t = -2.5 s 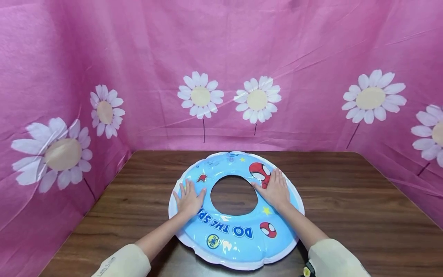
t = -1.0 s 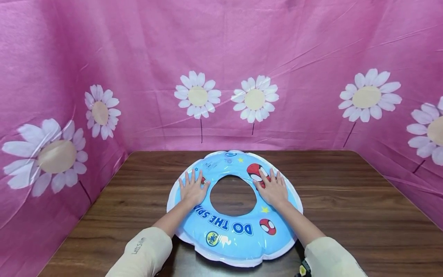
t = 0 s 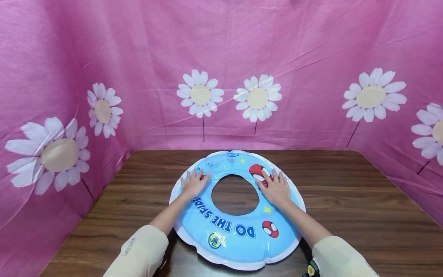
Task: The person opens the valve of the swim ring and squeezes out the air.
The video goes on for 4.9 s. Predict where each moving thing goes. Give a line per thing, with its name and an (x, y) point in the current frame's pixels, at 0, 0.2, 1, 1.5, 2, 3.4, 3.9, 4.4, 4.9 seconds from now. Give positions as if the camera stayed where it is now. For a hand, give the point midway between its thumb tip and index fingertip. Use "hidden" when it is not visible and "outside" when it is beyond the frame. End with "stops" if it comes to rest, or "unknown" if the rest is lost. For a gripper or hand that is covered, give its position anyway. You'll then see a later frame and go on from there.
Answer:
left hand: (210, 173) (210, 174) (218, 172) (219, 172) (222, 172) unknown

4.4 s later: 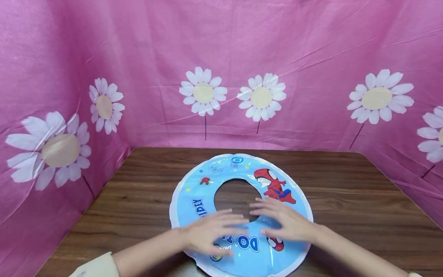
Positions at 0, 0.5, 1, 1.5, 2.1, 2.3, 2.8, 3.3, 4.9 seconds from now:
left hand: (247, 242) (246, 264) unknown
right hand: (259, 223) (255, 240) (273, 205) (271, 179) unknown

